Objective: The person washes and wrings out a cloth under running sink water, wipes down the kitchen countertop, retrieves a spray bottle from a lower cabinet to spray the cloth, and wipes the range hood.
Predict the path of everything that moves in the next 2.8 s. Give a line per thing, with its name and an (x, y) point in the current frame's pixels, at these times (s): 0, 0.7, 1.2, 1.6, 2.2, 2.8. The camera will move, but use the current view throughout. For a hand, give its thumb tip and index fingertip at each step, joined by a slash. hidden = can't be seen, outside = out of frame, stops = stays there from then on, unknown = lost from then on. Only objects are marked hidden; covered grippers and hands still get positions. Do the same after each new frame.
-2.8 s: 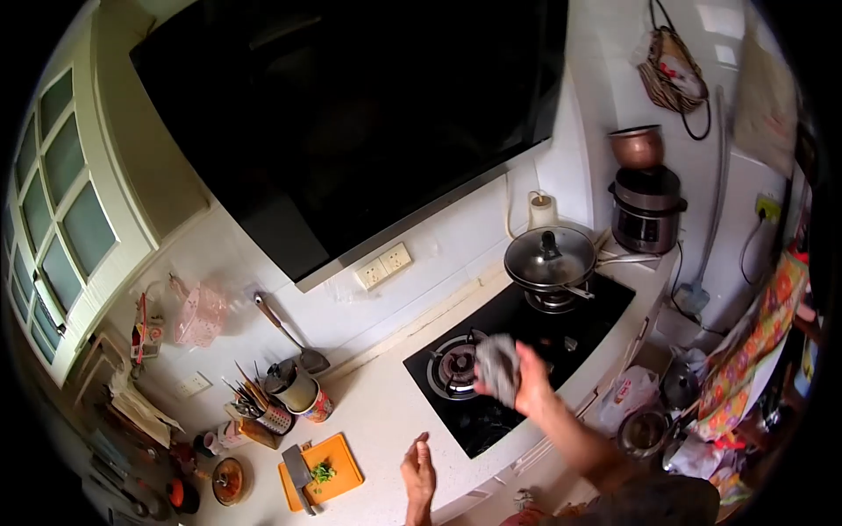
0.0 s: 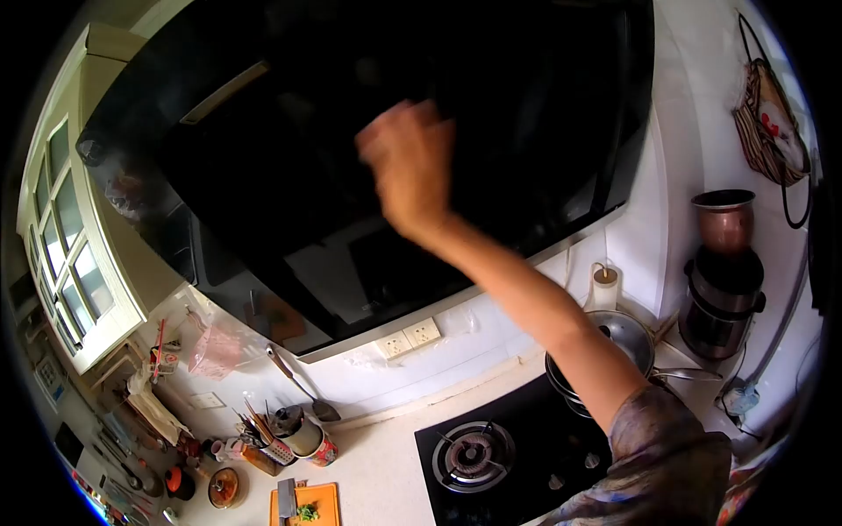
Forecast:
gray cleaning cloth: hidden (393, 228) (579, 186) (367, 267) (379, 303) (352, 319)

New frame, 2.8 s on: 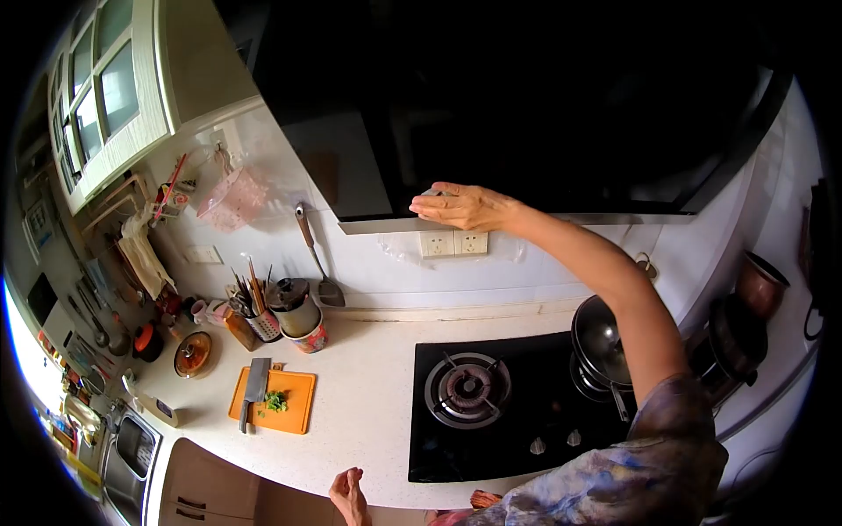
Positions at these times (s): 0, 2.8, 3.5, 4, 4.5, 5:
gray cleaning cloth: (430, 197) (715, 113) (608, 185) (511, 181) (654, 151) (654, 108)
left hand: (352, 470)/(355, 470) (382, 449)/(381, 447) (380, 450)/(379, 449) (376, 458)/(376, 456) (348, 471)/(349, 469) (357, 464)/(358, 462)
right hand: (440, 204)/(418, 205) (700, 116)/(723, 111) (597, 194)/(618, 178) (510, 199)/(520, 175) (638, 155)/(666, 145) (641, 121)/(662, 101)

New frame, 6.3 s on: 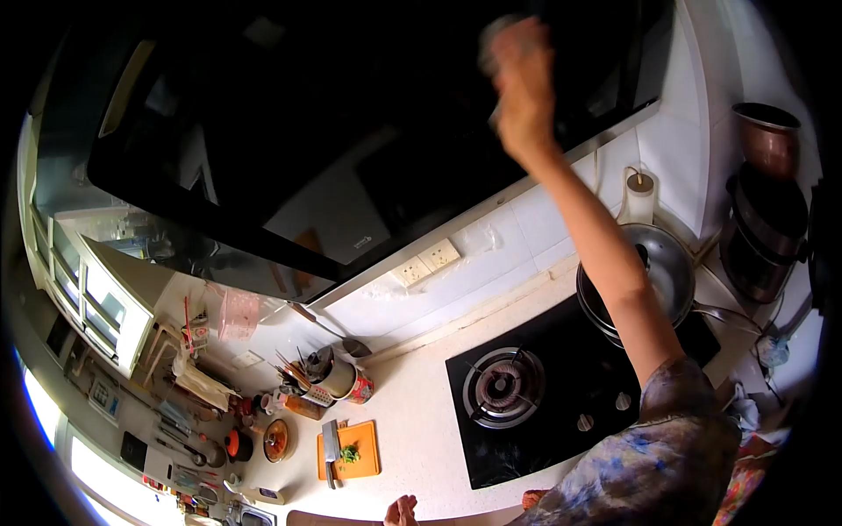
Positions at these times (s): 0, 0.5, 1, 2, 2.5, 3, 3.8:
gray cleaning cloth: (499, 46) (394, 194) (350, 237) (282, 303) (238, 295) (164, 230) (249, 292)
left hand: (404, 499)/(406, 498) (419, 485)/(419, 481) (410, 487)/(414, 483) (401, 512)/(408, 509) (388, 504)/(396, 501) (387, 507)/(394, 503) (395, 496)/(405, 493)
right hand: (503, 73)/(493, 40) (418, 202)/(392, 193) (363, 234)/(339, 235) (290, 298)/(275, 300) (251, 294)/(230, 296) (175, 238)/(151, 243) (268, 297)/(246, 299)

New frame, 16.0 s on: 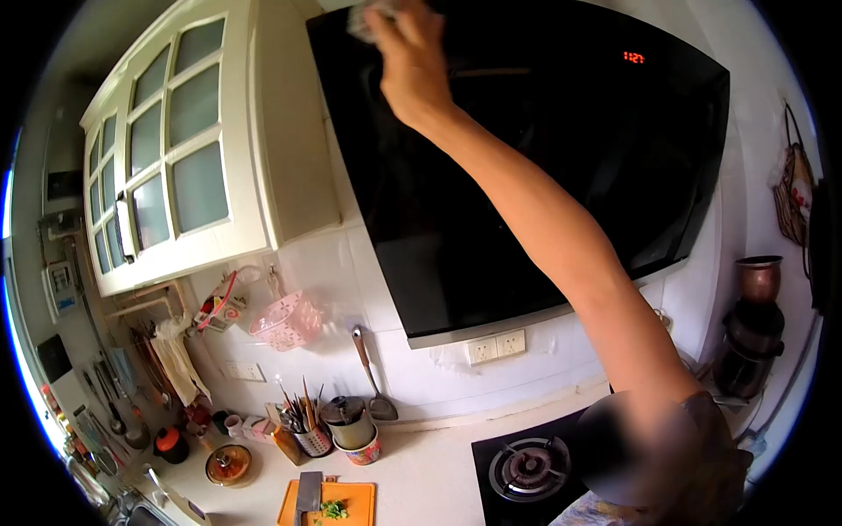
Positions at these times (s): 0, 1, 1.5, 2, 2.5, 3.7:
gray cleaning cloth: hidden hidden (417, 319) (395, 267) (414, 322) hidden

